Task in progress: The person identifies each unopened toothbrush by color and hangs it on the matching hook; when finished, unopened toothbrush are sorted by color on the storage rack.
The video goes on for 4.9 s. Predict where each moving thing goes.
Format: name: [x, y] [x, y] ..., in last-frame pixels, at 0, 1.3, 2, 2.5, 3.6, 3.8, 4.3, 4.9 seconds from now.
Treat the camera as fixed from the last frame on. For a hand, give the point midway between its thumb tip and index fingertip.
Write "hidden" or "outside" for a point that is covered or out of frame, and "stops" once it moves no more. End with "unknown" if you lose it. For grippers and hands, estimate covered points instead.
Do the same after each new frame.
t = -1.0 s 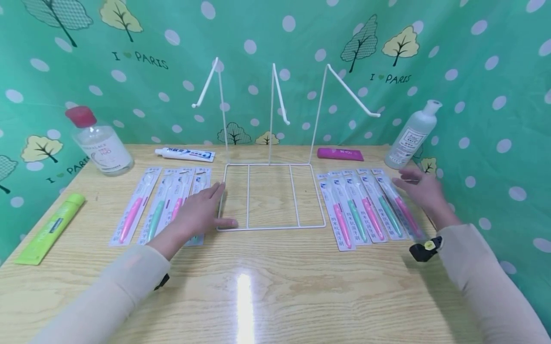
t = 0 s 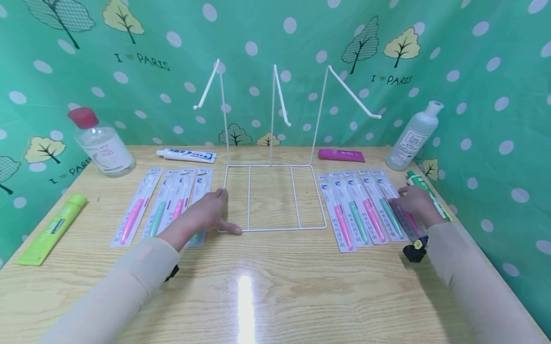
packaged pink toothbrush: [403, 207] [403, 170] [394, 156] [371, 164] [324, 128] [322, 123] [319, 115] [317, 107]
right hand: [395, 198] [403, 171] [393, 170] [375, 173] [332, 125] [331, 120] [327, 114] [356, 120]

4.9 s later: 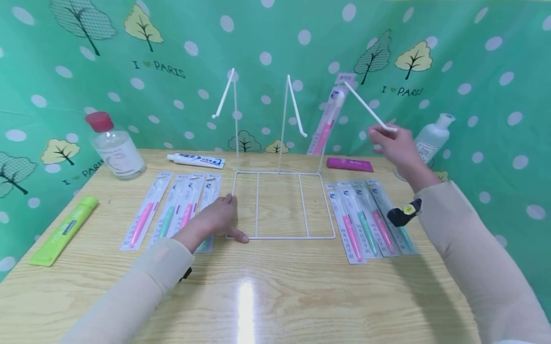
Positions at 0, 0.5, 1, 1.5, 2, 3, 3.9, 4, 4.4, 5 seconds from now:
packaged green toothbrush: [391, 216] [391, 216] [391, 216] [393, 216] [398, 214] [374, 188] [320, 180] [316, 182] [303, 177] [289, 141]
right hand: [368, 129] [397, 178] [394, 207] [389, 211] [391, 210] [373, 193] [327, 188] [323, 189] [306, 179] [290, 140]

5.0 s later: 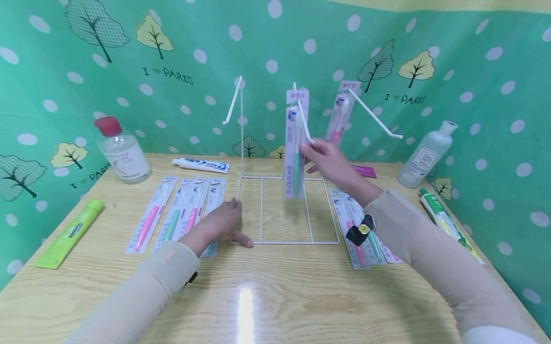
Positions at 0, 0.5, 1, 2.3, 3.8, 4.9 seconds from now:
packaged green toothbrush: [296, 145] [292, 131] [291, 127] [291, 122] stops
packaged pink toothbrush: [385, 240] [385, 240] [385, 240] [385, 240] [390, 223] [427, 186]
right hand: [296, 145] [292, 130] [291, 126] [381, 195] [384, 220] [419, 202]

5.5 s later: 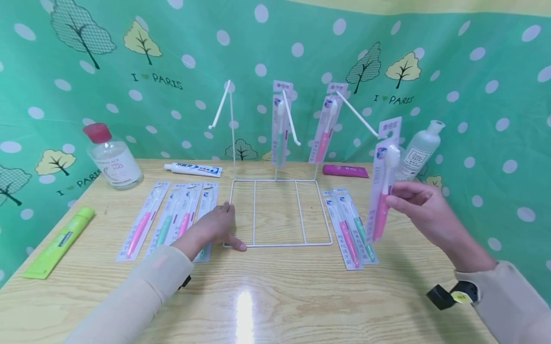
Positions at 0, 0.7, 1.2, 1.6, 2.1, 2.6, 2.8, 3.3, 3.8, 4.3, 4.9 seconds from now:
packaged pink toothbrush: [384, 181] [356, 168] [339, 148] [332, 135] [329, 131] [331, 126] stops
right hand: [385, 197] [357, 177] [342, 154] [334, 140] [330, 135] [338, 137] [348, 149] [369, 199] [355, 219] stops

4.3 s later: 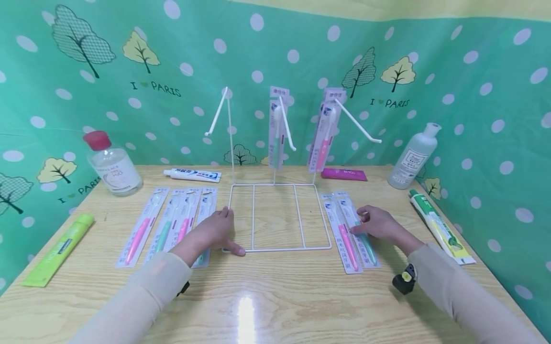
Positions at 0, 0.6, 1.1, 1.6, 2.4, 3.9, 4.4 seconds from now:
packaged green toothbrush: [358, 228] [360, 228] [365, 224] [359, 207] [312, 195] [280, 140] [279, 137]
right hand: [353, 222] [353, 220] [360, 218] [359, 205] [318, 200] [279, 139] [278, 136]

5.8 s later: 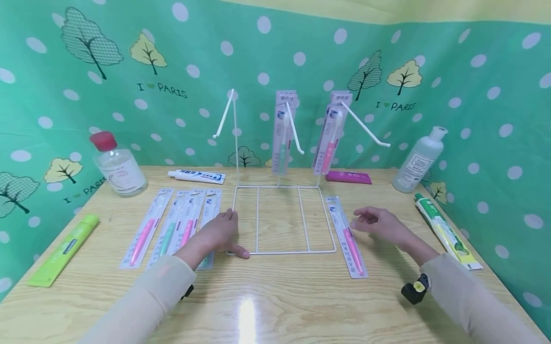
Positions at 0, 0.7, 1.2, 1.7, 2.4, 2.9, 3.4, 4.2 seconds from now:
packaged pink toothbrush: [347, 236] [349, 235] [361, 229] [377, 215] [392, 194] [372, 185] [353, 165] [336, 144]
right hand: [352, 219] [344, 226] [356, 223] [379, 216] [393, 203] [374, 190] [354, 167] [336, 146]

